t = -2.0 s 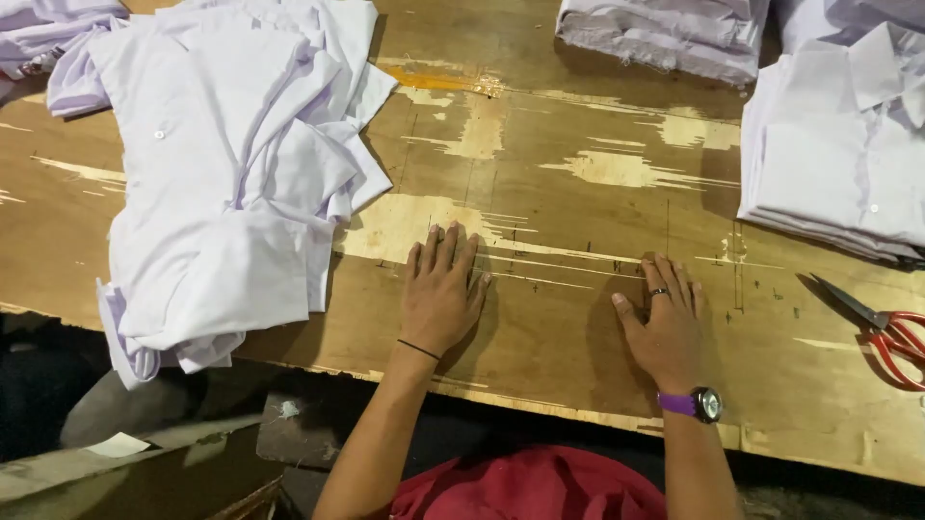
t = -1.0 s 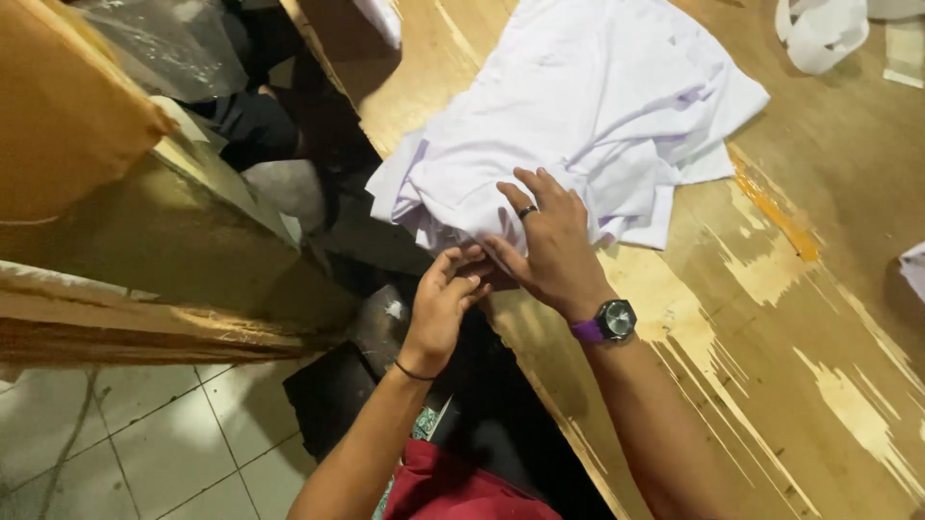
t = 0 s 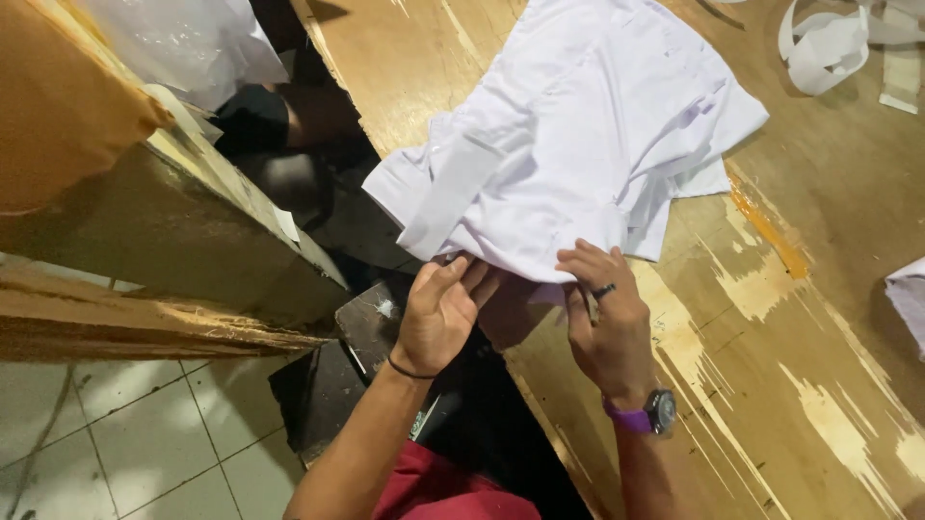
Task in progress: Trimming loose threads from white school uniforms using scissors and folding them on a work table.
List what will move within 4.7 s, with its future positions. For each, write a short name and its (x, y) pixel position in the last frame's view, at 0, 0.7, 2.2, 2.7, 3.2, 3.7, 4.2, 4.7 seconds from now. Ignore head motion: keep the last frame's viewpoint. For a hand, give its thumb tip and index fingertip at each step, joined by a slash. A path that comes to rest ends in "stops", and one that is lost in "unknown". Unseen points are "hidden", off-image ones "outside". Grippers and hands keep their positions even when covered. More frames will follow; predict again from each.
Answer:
white school uniform shirt: (542, 188) (663, 317) (685, 518) (684, 515) (725, 489) outside outside outside
left hand: (466, 259)/(475, 229) (663, 516)/(705, 504) outside (748, 485)/(727, 489) (793, 432)/(773, 416) (754, 423)/(739, 417) (643, 434)/(630, 455) (650, 411)/(596, 406)
right hand: (567, 283)/(555, 267) (645, 466)/(679, 439) outside/(892, 519) outside outside outside outside outside

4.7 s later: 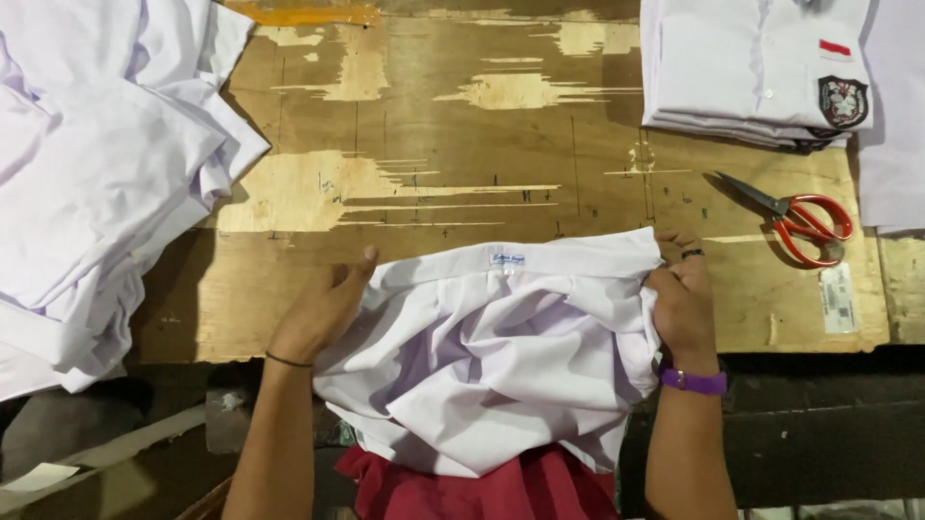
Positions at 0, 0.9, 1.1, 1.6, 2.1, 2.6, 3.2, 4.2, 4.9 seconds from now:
white school uniform shirt: (491, 354) (478, 268) (467, 267) (467, 262) (479, 266) (473, 277) (470, 279) (486, 255) (486, 255)
red-handled scissors: (783, 211) (783, 211) (783, 211) (783, 211) (780, 207) (772, 221) (610, 168) (546, 163) (553, 163)
left hand: (373, 256)/(371, 288) (390, 161)/(387, 111) (461, 194)/(457, 153) (467, 187)/(449, 153) (459, 166)/(457, 147) (458, 161)/(460, 154) (452, 155)/(453, 155) (259, 122)/(244, 68) (425, 144)/(425, 141)
right hand: (644, 274)/(650, 242) (579, 150)/(588, 124) (502, 187)/(516, 149) (503, 195)/(507, 155) (796, 214)/(778, 213) (776, 242)/(779, 211) (608, 198)/(615, 148) (555, 174)/(538, 147) (566, 174)/(544, 146)

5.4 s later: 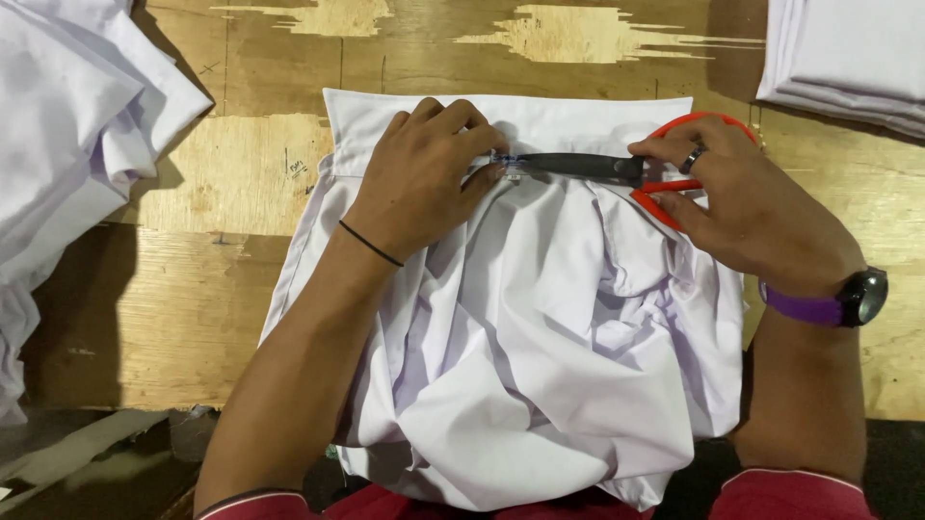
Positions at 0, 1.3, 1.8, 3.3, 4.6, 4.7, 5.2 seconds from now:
white school uniform shirt: (513, 303) (514, 304) (515, 307) (519, 304) (518, 315) (513, 310) (531, 311)
red-handled scissors: (634, 170) (657, 165) (656, 163) (727, 103) (715, 97) stops
left hand: (500, 169)/(502, 149) (518, 170)/(517, 133) (510, 159)/(513, 128) (350, 128)/(327, 110) (343, 166)/(392, 141) (372, 152)/(389, 133) (396, 112)/(387, 11)
right hand: (656, 194)/(634, 149) (679, 194)/(656, 146) (675, 189)/(649, 140) (745, 139)/(742, 86) (639, 173)/(690, 70) (656, 147)/(707, 79) (746, 117)/(751, 96)

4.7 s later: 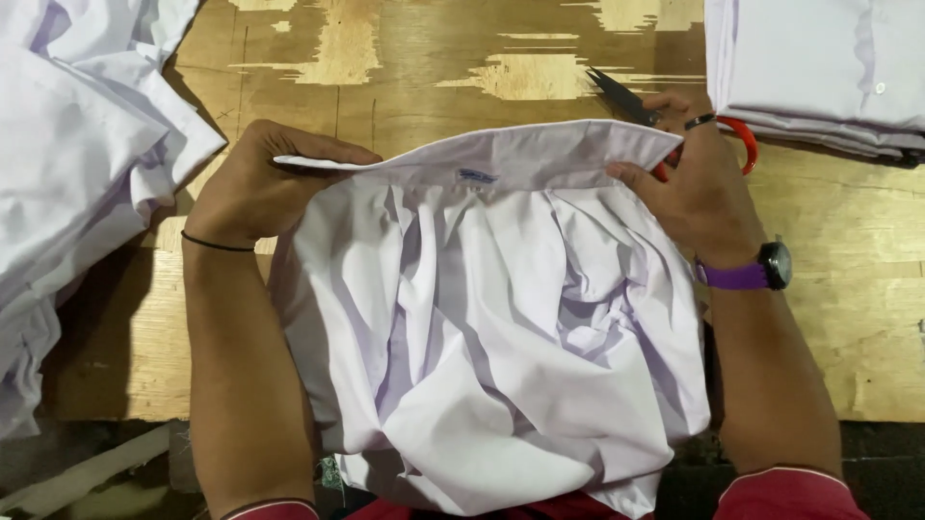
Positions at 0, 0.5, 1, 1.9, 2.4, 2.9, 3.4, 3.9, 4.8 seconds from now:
white school uniform shirt: (491, 318) (509, 319) (500, 316) (489, 308) (514, 306) (518, 302) (513, 297) (501, 292) (499, 296)
red-handled scissors: (655, 121) (659, 128) (665, 129) (628, 174) (652, 204) (647, 201) (644, 201) (644, 200) (633, 199)
left hand: (360, 178)/(374, 161) (382, 145)/(371, 63) (500, 180)/(512, 151) (505, 196)/(526, 181) (516, 180)/(525, 180) (499, 117)/(507, 139) (525, 185)/(525, 187) (514, 174)/(522, 177) (513, 176)/(518, 184)
right hand: (609, 167)/(646, 108) (690, 141)/(694, 123) (679, 166)/(695, 115) (652, 211)/(651, 144) (679, 227)/(657, 184) (675, 221)/(653, 174) (669, 227)/(660, 181) (670, 226)/(665, 180) (657, 222)/(671, 174)

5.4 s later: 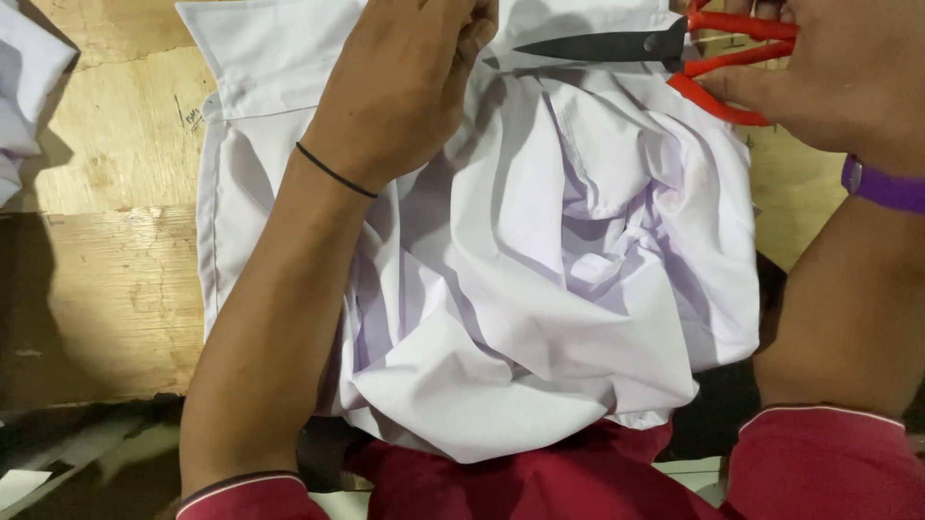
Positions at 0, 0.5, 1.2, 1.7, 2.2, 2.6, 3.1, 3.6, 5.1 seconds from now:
white school uniform shirt: (484, 231) (484, 229) (489, 231) (490, 228) (490, 228) (493, 225) (489, 233) (478, 242) (481, 257)
red-handled scissors: (673, 46) (683, 48) (668, 62) (672, 51) (656, 11) (606, 18) (601, 30) (594, 32) outside
left hand: (461, 31)/(478, 40) (499, 56)/(500, 63) (481, 45)/(500, 55) (469, 26)/(482, 20) outside (265, 58)/(195, 15) (212, 47)/(194, 18) (229, 115)/(217, 135) (216, 45)/(205, 58)
right hand: (701, 78)/(714, 8) (703, 91)/(738, 3) (703, 97)/(690, 20) (702, 89)/(692, 8) (677, 63)/outside (631, 55)/outside (634, 62)/outside (629, 65)/outside outside

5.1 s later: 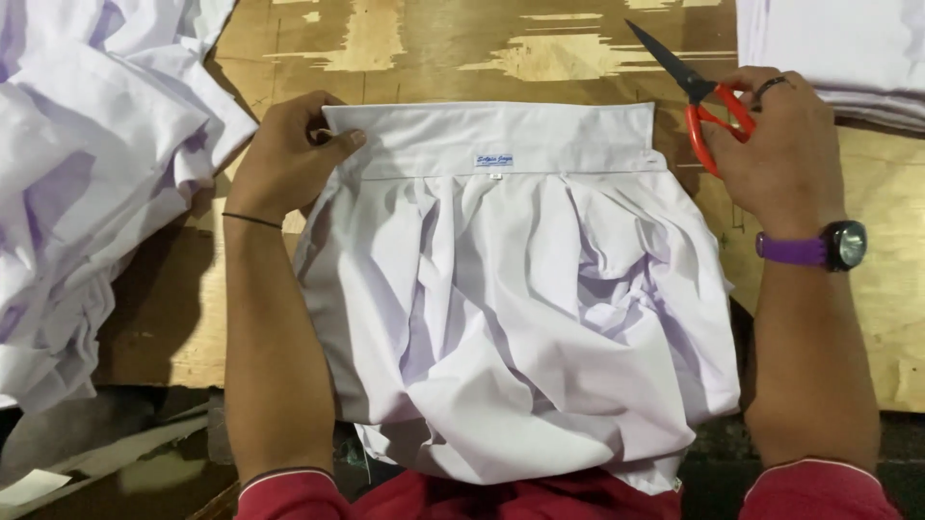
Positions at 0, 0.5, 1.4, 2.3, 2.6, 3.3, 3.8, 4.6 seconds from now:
white school uniform shirt: (513, 296) (518, 293) (510, 307) (510, 333) (515, 341) (522, 340) (514, 332) (523, 310)
red-handled scissors: (698, 92) (679, 105) (681, 109) (681, 109) (681, 109) (681, 109) (682, 106) (690, 114)
left hand: (355, 135)/(347, 142) (376, 149)/(336, 149) (338, 153)/(347, 145) (351, 222)/(347, 226) (352, 228)/(313, 213) (377, 127)/(390, 116) (501, 237)/(510, 212) (584, 204)/(575, 150)
right hand: (701, 125)/(720, 94) (695, 134)/(704, 102) (656, 140)/(678, 114) (649, 208)/(656, 232) (629, 208)/(656, 217) (699, 110)/(702, 112) (684, 121)/(685, 108) (691, 127)/(694, 109)

